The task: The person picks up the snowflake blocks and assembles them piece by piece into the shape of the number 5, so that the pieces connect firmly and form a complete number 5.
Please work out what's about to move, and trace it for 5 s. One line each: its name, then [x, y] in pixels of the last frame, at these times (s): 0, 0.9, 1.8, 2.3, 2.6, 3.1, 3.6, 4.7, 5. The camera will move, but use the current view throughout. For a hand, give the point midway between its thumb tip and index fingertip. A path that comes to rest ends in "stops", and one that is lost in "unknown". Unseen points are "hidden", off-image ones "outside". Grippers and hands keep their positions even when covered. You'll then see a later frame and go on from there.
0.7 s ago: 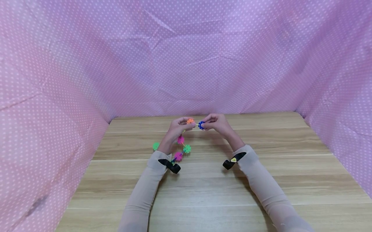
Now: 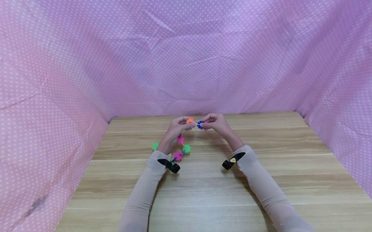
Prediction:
multicolored snowflake block chain: [180, 140] [178, 139] [165, 140] [160, 140] [160, 141] [160, 140] [167, 139] [192, 144] [192, 143]
blue snowflake block: [201, 124] [199, 125] [183, 122] [177, 121] [177, 120] [175, 118] [179, 115] [195, 117] [196, 117]
green snowflake block: hidden hidden [177, 141] [177, 141] [178, 142] [181, 142] [189, 144] [204, 117] [204, 117]
left hand: [192, 122] [190, 122] [174, 121] [168, 120] [167, 120] [167, 117] [172, 117] [192, 116] [193, 116]
right hand: [200, 123] [199, 124] [188, 137] [178, 142] [175, 143] [179, 145] [188, 144] [203, 118] [202, 118]

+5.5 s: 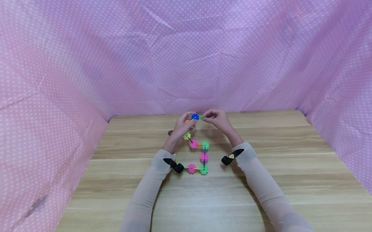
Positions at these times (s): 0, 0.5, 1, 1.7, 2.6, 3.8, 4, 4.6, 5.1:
multicolored snowflake block chain: [194, 144] [195, 146] [195, 146] [195, 147] [196, 148] [180, 145] [175, 146] [169, 147] [169, 147]
blue snowflake block: [195, 117] [195, 118] [195, 118] [195, 118] [195, 119] [176, 117] [171, 118] [165, 120] [165, 120]
green snowflake block: [202, 117] [202, 118] [202, 118] [201, 118] [201, 120] [182, 118] [176, 119] [171, 120] [171, 120]
left hand: [195, 117] [196, 118] [196, 118] [195, 118] [196, 119] [177, 118] [171, 118] [165, 120] [164, 120]
right hand: [202, 117] [202, 118] [202, 119] [201, 119] [201, 120] [189, 127] [184, 129] [176, 132] [170, 134]

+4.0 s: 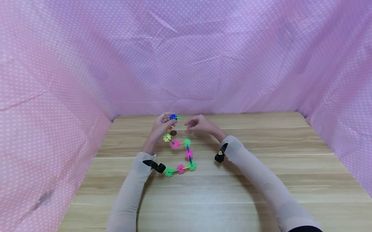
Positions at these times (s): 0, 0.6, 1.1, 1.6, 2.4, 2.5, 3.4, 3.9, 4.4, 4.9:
multicolored snowflake block chain: [176, 144] [171, 145] [171, 145] [172, 145] [181, 144] [183, 143] [194, 142] stops
blue snowflake block: [173, 117] [167, 119] [168, 119] [169, 118] [178, 117] [180, 116] [192, 114] stops
green snowflake block: [178, 118] [173, 119] [174, 119] [174, 119] [184, 118] [186, 117] [198, 116] stops
brown snowflake block: [173, 133] [173, 133] [173, 133] [174, 133] [187, 132] [189, 132] [205, 121] [207, 116] [204, 114] [203, 115]
left hand: [173, 117] [167, 119] [167, 119] [168, 118] [179, 117] [181, 117] [194, 115] stops
right hand: [185, 128] [177, 131] [172, 132] [171, 134] [186, 133] [188, 133] [205, 121] [206, 115] stops

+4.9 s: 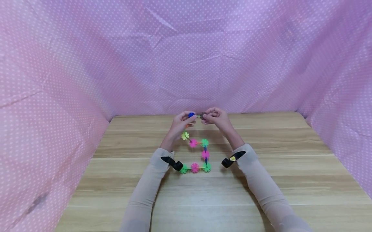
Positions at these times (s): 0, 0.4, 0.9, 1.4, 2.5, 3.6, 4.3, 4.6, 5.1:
multicolored snowflake block chain: [193, 143] [193, 144] [193, 143] [194, 144] [195, 144] [200, 141] [202, 134] stops
blue snowflake block: [191, 115] [192, 116] [193, 116] [192, 116] [193, 115] [199, 113] [200, 107] [201, 107] [205, 106]
green snowflake block: [198, 115] [199, 117] [200, 117] [200, 116] [200, 116] [204, 113] [206, 107] [207, 107] [211, 106]
brown snowflake block: [202, 116] [203, 117] [204, 117] [204, 116] [204, 116] [209, 113] [211, 107] [211, 106] [216, 106]
left hand: [194, 115] [195, 116] [195, 117] [195, 115] [196, 116] [192, 125] [188, 146] [190, 155] [187, 151]
right hand: [203, 115] [203, 114] [204, 115] [204, 114] [203, 115] [208, 111] [210, 105] [211, 104] [214, 103]

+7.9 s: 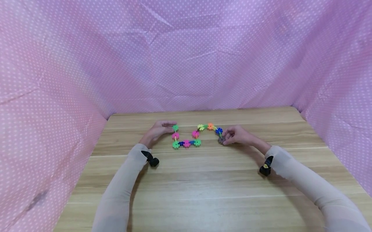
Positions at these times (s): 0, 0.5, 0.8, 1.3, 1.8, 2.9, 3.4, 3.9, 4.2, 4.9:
multicolored snowflake block chain: [196, 134] [195, 134] [195, 134] [195, 134] [195, 134] [199, 133] stops
blue snowflake block: [219, 131] [220, 132] [220, 133] [220, 133] [220, 133] [223, 140] [223, 149] [216, 155] [211, 155] [205, 156]
green snowflake block: [220, 135] [221, 137] [221, 137] [221, 137] [221, 137] [222, 145] [219, 153] [210, 157] [206, 157] [199, 156]
brown snowflake block: [221, 140] [221, 142] [221, 142] [221, 142] [221, 142] [220, 150] [215, 157] [205, 160] [200, 159] [194, 157]
left hand: [173, 128] [173, 125] [171, 126] [167, 137] [169, 144] [174, 135] [180, 130] [183, 125] [184, 123] [186, 122]
right hand: [223, 141] [224, 142] [224, 140] [219, 125] [212, 126] [219, 132] [223, 140] [220, 148] [217, 150] [213, 151]

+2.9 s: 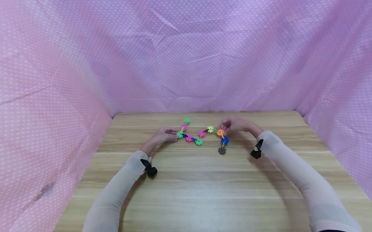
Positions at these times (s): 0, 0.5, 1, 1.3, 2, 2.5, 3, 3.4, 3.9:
blue snowflake block: [225, 141] [224, 149] [218, 155] [213, 156] [207, 155] stops
green snowflake block: [224, 146] [221, 153] [212, 157] [207, 157] [201, 156] stops
brown snowflake block: [222, 151] [217, 158] [206, 160] [201, 158] [195, 157] stops
left hand: [177, 135] [183, 129] [186, 125] [187, 123] [189, 122] stops
right hand: [221, 133] [224, 141] [221, 149] [219, 150] [215, 151] stops

